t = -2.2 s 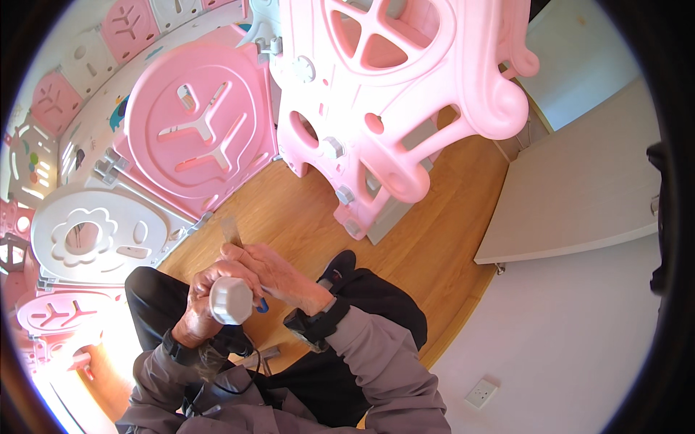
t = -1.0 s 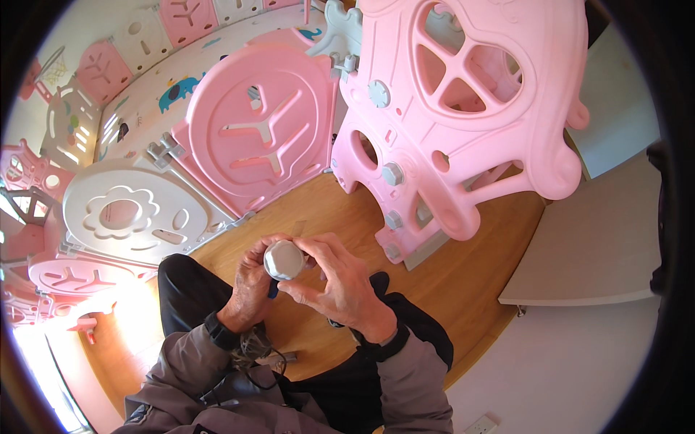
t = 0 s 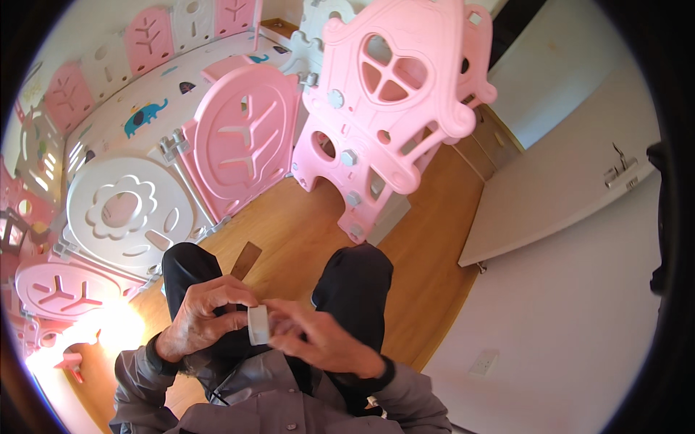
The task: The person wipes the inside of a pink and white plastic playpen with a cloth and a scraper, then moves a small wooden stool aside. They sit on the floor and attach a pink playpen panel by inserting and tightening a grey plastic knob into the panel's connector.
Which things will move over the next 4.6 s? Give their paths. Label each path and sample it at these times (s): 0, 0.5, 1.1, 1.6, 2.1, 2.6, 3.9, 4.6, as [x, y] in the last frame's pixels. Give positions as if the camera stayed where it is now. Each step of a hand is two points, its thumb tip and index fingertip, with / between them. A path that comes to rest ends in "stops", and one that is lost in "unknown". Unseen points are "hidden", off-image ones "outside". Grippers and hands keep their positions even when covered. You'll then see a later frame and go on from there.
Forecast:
grey octagonal plastic knob: [258, 324] [233, 330] [323, 228] [295, 196] [290, 180] [293, 171] stops
metal scraper with blue handle: [236, 279] [201, 291] [142, 267] [161, 272] [145, 287] [143, 278] hidden hidden
left hand: [248, 320]/[250, 303] [217, 332]/[219, 313] [158, 292]/[157, 283] [172, 305]/[174, 295] [158, 309]/[158, 303] [166, 309]/[166, 303] [162, 282]/[165, 275] [163, 293]/[168, 284]
right hand: [273, 343]/[268, 302] [227, 348]/[225, 316] [327, 238]/[322, 225] [302, 199]/[299, 200] [295, 181]/[292, 186] [296, 172]/[295, 176] stops

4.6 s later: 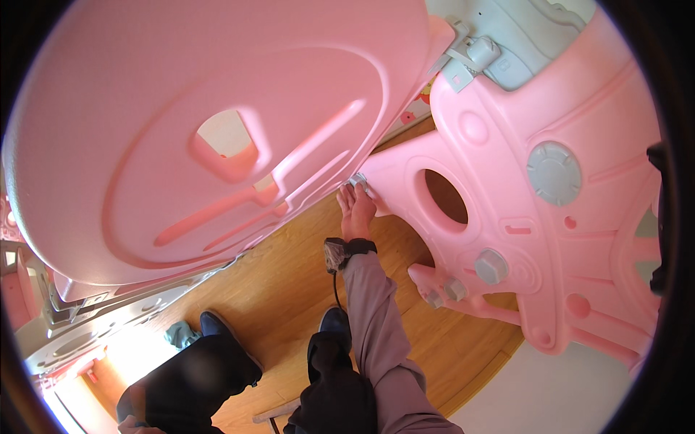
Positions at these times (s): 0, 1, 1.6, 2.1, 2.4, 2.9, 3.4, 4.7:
grey octagonal plastic knob: [356, 181] [352, 191] [339, 198] stops
left hand: outside outside outside outside [159, 433]/[158, 433] outside outside outside
right hand: [360, 184]/[354, 182] [359, 189]/[356, 191] [339, 207]/[335, 210] [333, 225]/[342, 220] [326, 237]/[337, 229] [323, 260]/[333, 251] [402, 285]/[404, 285] [428, 284]/[424, 288]

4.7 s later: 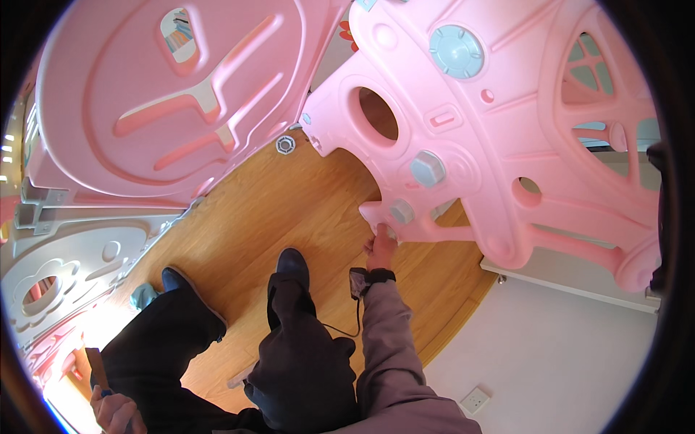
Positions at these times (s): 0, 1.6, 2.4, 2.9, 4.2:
left hand: [126, 406]/[126, 405] [126, 406]/[125, 403] [130, 399]/[127, 398] [130, 397]/[128, 397] outside
right hand: [382, 223]/[379, 229] [379, 226]/[378, 230] [393, 201]/[386, 210] [390, 197]/[385, 206] outside

